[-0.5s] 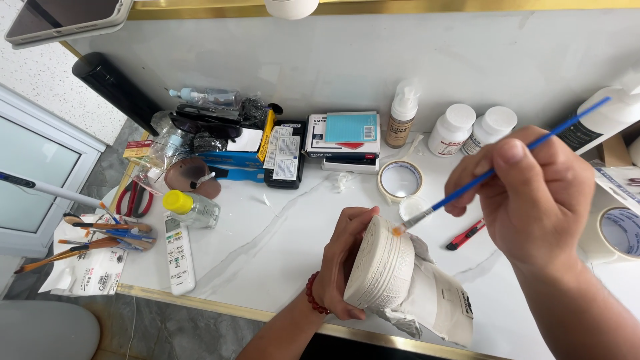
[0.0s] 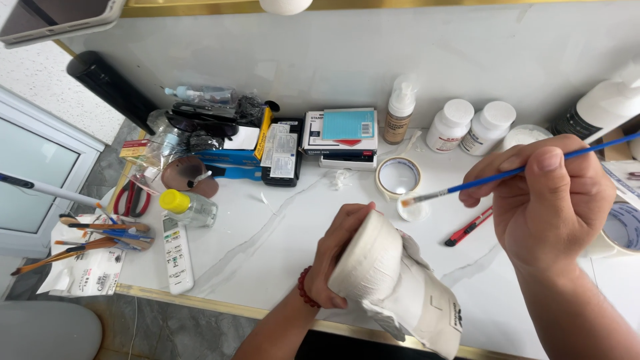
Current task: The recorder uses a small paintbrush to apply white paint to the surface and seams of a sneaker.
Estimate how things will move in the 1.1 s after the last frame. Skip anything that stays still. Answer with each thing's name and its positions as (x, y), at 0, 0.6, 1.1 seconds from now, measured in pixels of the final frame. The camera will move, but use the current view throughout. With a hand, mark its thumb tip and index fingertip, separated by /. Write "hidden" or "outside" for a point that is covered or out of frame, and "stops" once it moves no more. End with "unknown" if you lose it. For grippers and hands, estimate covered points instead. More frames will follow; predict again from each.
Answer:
white Adidas sneaker: (400, 285) (323, 254) (318, 252)
small blue-handled paintbrush: (520, 170) (442, 199) (444, 190)
left hand: (341, 305)/(369, 206) (314, 270)/(340, 205) (348, 269)/(360, 204)
right hand: (549, 152)/(517, 170) (425, 195)/(427, 198) (448, 180)/(439, 188)

